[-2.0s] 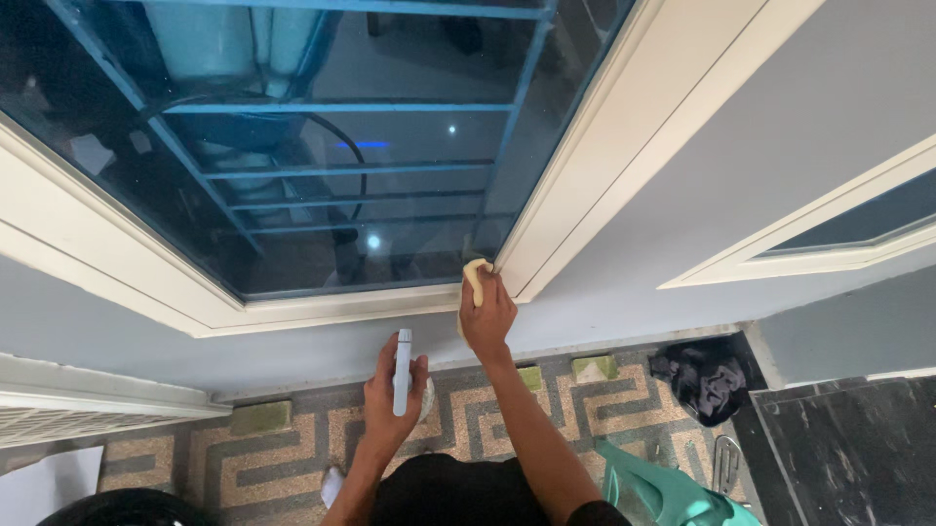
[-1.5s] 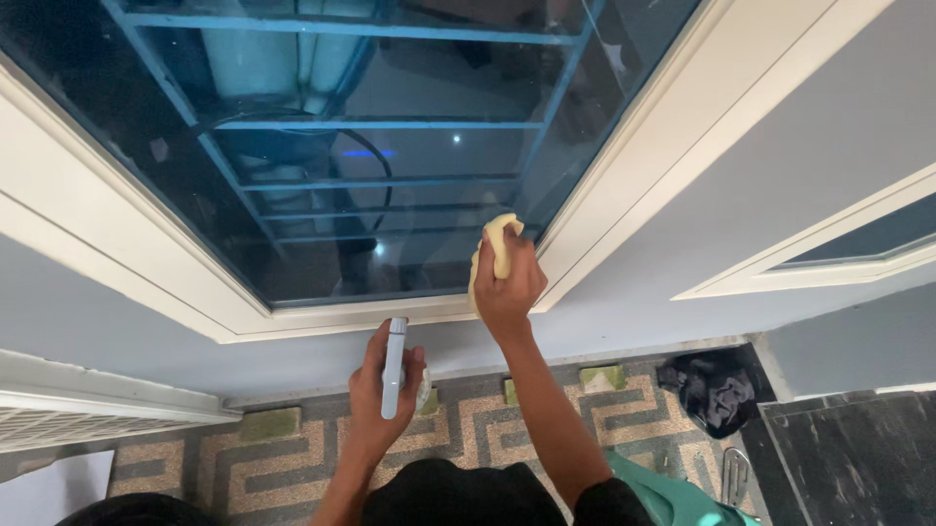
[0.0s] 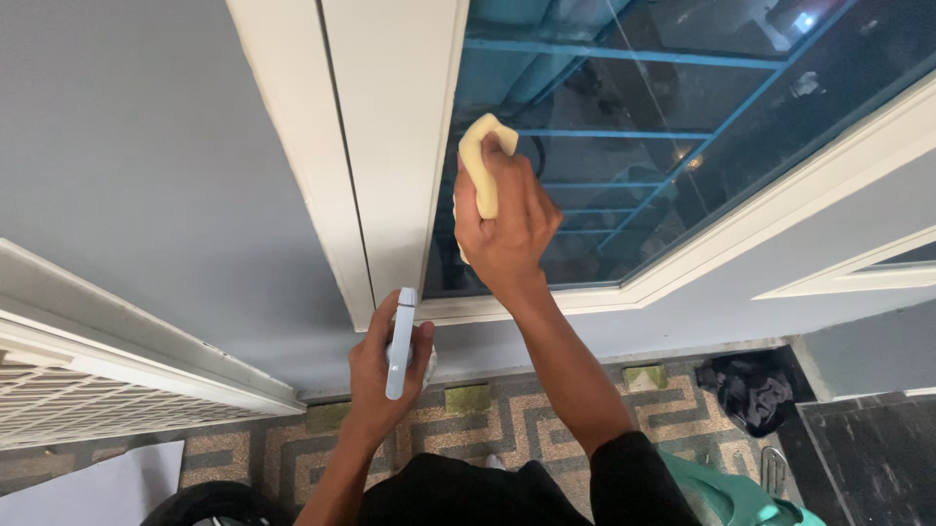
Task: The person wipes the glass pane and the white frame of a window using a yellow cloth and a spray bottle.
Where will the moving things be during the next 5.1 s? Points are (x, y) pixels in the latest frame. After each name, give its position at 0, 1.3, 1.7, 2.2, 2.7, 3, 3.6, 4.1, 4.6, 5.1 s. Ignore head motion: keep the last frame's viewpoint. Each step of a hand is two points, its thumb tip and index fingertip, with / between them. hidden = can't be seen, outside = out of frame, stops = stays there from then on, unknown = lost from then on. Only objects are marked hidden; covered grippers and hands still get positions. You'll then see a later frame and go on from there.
yellow cloth: (478, 161) (532, 211) (579, 245) (673, 234) (696, 252) (670, 276) (640, 299) (596, 307) (503, 318) (440, 307)
spray bottle with pale blue nozzle: (402, 346) (403, 367) (456, 372) (521, 372) (571, 367) (590, 370) (565, 387) (497, 392) (437, 390) (401, 389)
left hand: (430, 326)/(406, 292) (428, 351)/(410, 314) (482, 359)/(461, 322) (544, 356)/(524, 320) (592, 352)/(569, 317) (609, 356)/(588, 323) (581, 374)/(559, 343) (514, 380)/(493, 350) (456, 377)/(436, 347) (419, 375)/(399, 345)
right hand: (468, 163)/(488, 141) (529, 209)/(547, 195) (570, 240)/(590, 231) (665, 221)/(687, 217) (690, 242)/(712, 236) (661, 272)/(680, 265) (634, 286)/(648, 289) (602, 292)/(610, 299) (508, 303)/(517, 308) (434, 298)/(446, 300)

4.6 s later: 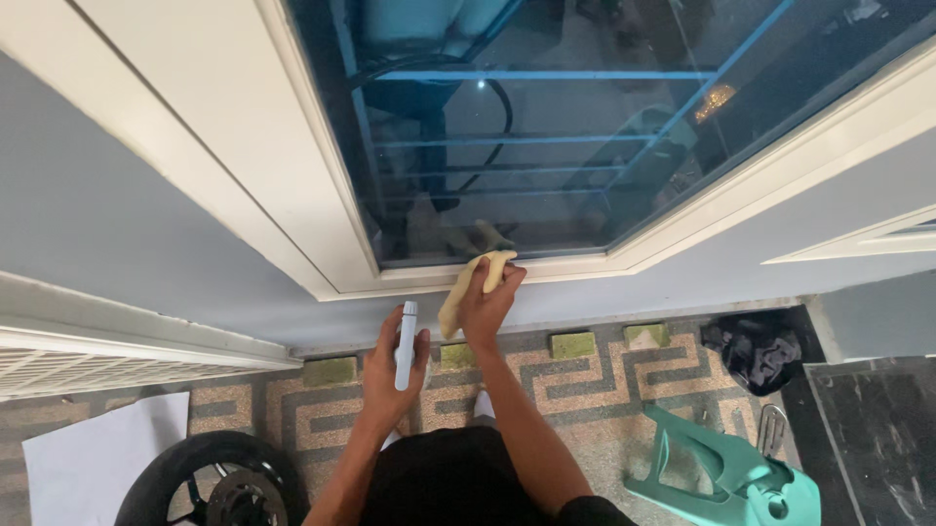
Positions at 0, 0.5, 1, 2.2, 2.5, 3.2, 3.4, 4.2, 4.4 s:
yellow cloth: (478, 276) (413, 266) (413, 259) (594, 267) (623, 245) (576, 173) (549, 175) (654, 85) (624, 133)
spray bottle with pale blue nozzle: (407, 348) (372, 347) (368, 346) (505, 345) (507, 350) (440, 342) (436, 338) (506, 265) (514, 275)
left hand: (426, 336)/(406, 306) (390, 334)/(368, 304) (386, 331)/(365, 304) (520, 333)/(499, 305) (522, 335)/(502, 307) (461, 323)/(438, 290) (457, 322)/(435, 287) (533, 255)/(510, 211) (539, 264)/(515, 222)
right hand: (483, 261)/(493, 266) (407, 257)/(420, 260) (411, 264)/(418, 257) (588, 267)/(598, 259) (614, 239)/(628, 237) (564, 162)/(583, 166) (538, 172)/(558, 164) (641, 70)/(663, 70) (612, 130)/(637, 118)

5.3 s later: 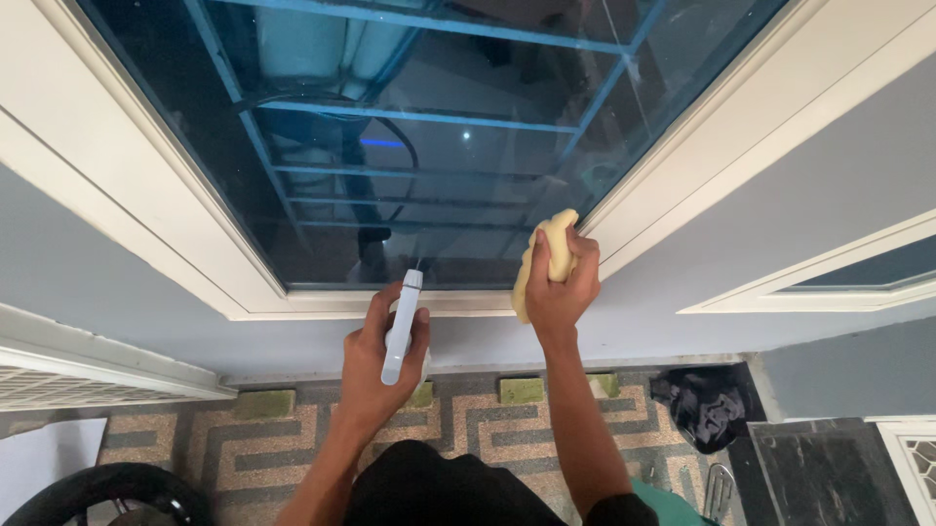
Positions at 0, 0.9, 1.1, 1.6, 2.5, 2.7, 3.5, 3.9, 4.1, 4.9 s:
yellow cloth: (550, 250) (449, 188) (524, 204) (575, 210) (409, 251) (482, 255) (495, 204) (442, 263) (437, 253) (316, 244)
spray bottle with pale blue nozzle: (402, 330) (342, 356) (366, 352) (402, 371) (311, 373) (325, 369) (395, 374) (373, 372) (353, 370) (240, 367)
left hand: (425, 316)/(408, 283) (369, 340)/(350, 303) (392, 338)/(374, 300) (427, 356)/(410, 318) (341, 356)/(322, 317) (353, 355)/(337, 317) (419, 354)/(397, 322) (398, 353)/(377, 320) (378, 352)/(359, 317) (275, 349)/(254, 306)
right hand: (542, 235)/(563, 236) (450, 191)/(459, 168) (521, 201)/(535, 184) (563, 200)/(583, 192) (411, 252)/(415, 237) (479, 260)/(489, 247) (484, 206)/(504, 190) (441, 268)/(447, 254) (433, 253)/(444, 244) (311, 246)/(320, 232)

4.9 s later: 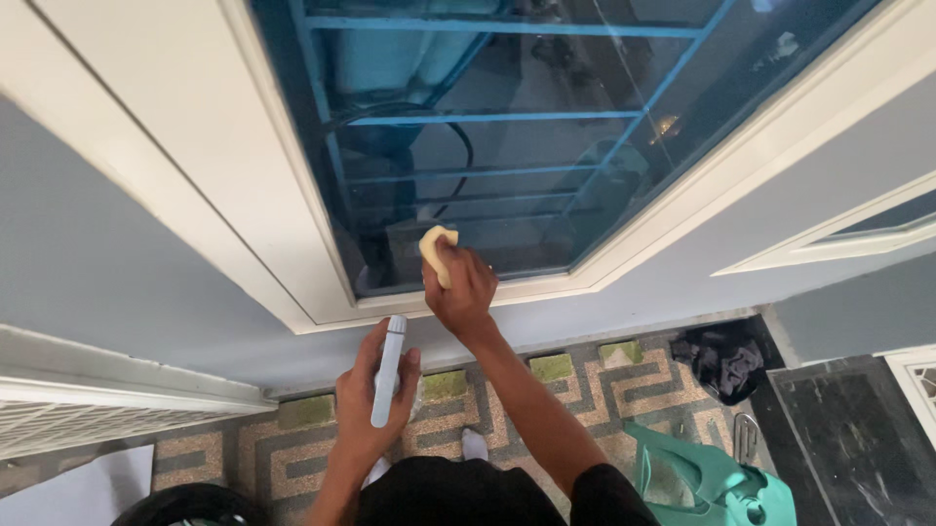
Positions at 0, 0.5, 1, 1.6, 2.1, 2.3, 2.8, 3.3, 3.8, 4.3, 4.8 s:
yellow cloth: (434, 251) (358, 151) (370, 243) (370, 284) (397, 289) (422, 289) (495, 287) (560, 283) (654, 242) (635, 240) (612, 258)
spray bottle with pale blue nozzle: (389, 374) (319, 372) (319, 365) (325, 373) (366, 375) (388, 377) (460, 383) (524, 377) (548, 361) (551, 351) (513, 358)
left hand: (416, 354)/(391, 316) (347, 348)/(314, 310) (341, 348)/(316, 312) (346, 356)/(323, 323) (386, 359)/(362, 331) (407, 360)/(383, 333) (475, 364)/(452, 337) (538, 362)/(516, 337) (561, 345)/(541, 317) (566, 334)/(543, 307) (528, 341)/(510, 312)
right hand: (427, 254)/(439, 240) (355, 149)/(363, 125) (368, 242)/(377, 232) (367, 288)/(372, 272) (404, 304)/(400, 284) (430, 302)/(426, 282) (499, 296)/(501, 283) (559, 291)/(565, 278) (642, 237)/(664, 230) (627, 236)/(645, 229) (607, 249)/(615, 244)

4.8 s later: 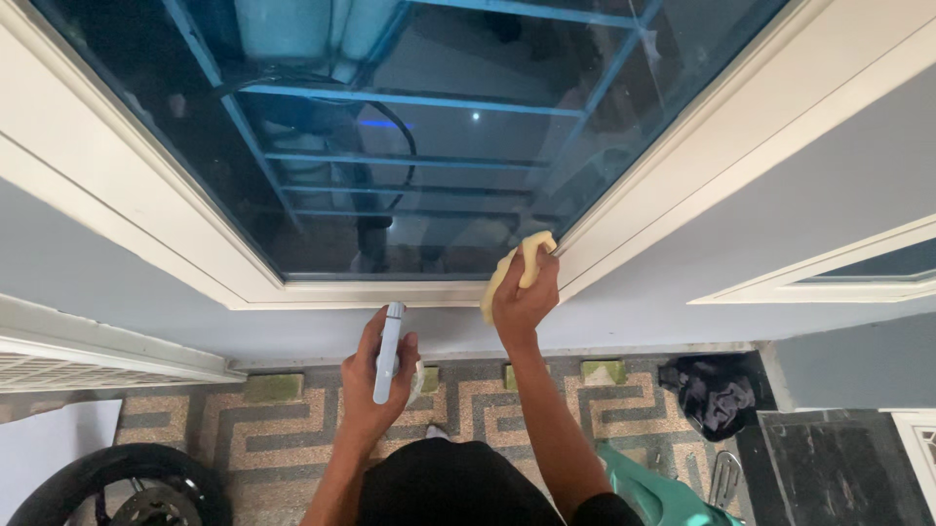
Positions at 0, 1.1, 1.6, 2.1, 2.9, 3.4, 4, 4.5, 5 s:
yellow cloth: (524, 263) (281, 214) (414, 207) (569, 211) (327, 174) (242, 157) (488, 180) (550, 227) (490, 224)
spray bottle with pale blue nozzle: (390, 355) (245, 360) (304, 353) (366, 352) (268, 349) (211, 351) (294, 357) (366, 363) (343, 356)
left hand: (411, 339)/(396, 306) (274, 338)/(249, 301) (331, 335)/(311, 298) (389, 335)/(375, 299) (297, 326)/(277, 289) (241, 326)/(223, 291) (321, 337)/(307, 299) (391, 345)/(375, 308) (369, 337)/(350, 301)
right hand: (520, 252)/(528, 248) (281, 217)/(278, 195) (415, 209)/(419, 194) (567, 203)/(583, 200) (323, 174)/(332, 157) (245, 162)/(241, 142) (485, 167)/(500, 163) (544, 212)/(557, 216) (482, 213)/(496, 216)

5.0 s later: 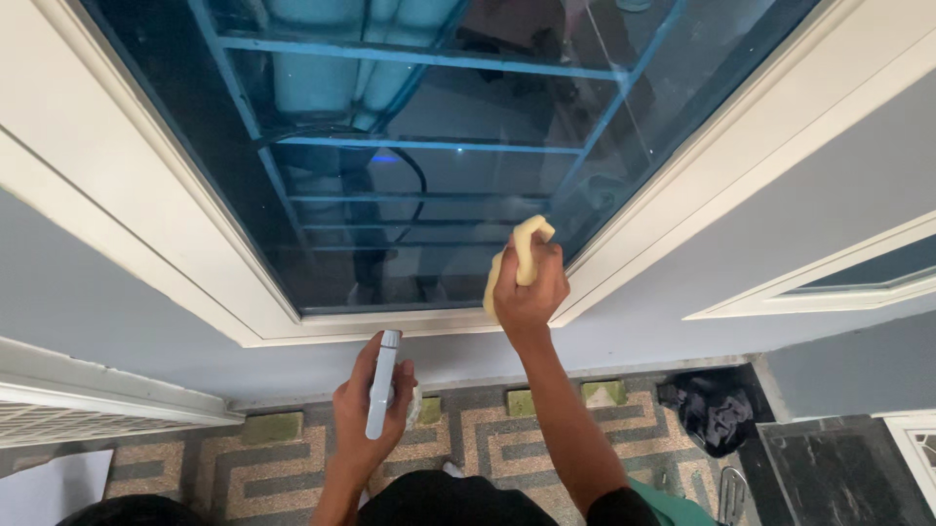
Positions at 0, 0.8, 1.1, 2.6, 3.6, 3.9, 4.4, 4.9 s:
yellow cloth: (522, 251) (444, 284) (507, 265) (532, 301) (411, 310) (362, 305) (318, 299) (299, 270)
spray bottle with pale blue nozzle: (385, 387) (336, 394) (356, 396) (477, 401) (351, 408) (285, 403) (216, 391) (197, 399)
left hand: (408, 366)/(388, 332) (364, 374)/(344, 338) (382, 376)/(363, 339) (494, 383)/(473, 356) (370, 389)/(348, 359) (309, 383)/(282, 351) (245, 372)/(224, 338) (230, 377)/(205, 340)
right hand: (514, 241)/(528, 244) (438, 280)/(452, 273) (504, 257)/(518, 255) (526, 300)/(537, 291) (404, 309)/(413, 301) (357, 304)/(364, 298) (311, 299)/(320, 288) (293, 266)/(304, 256)

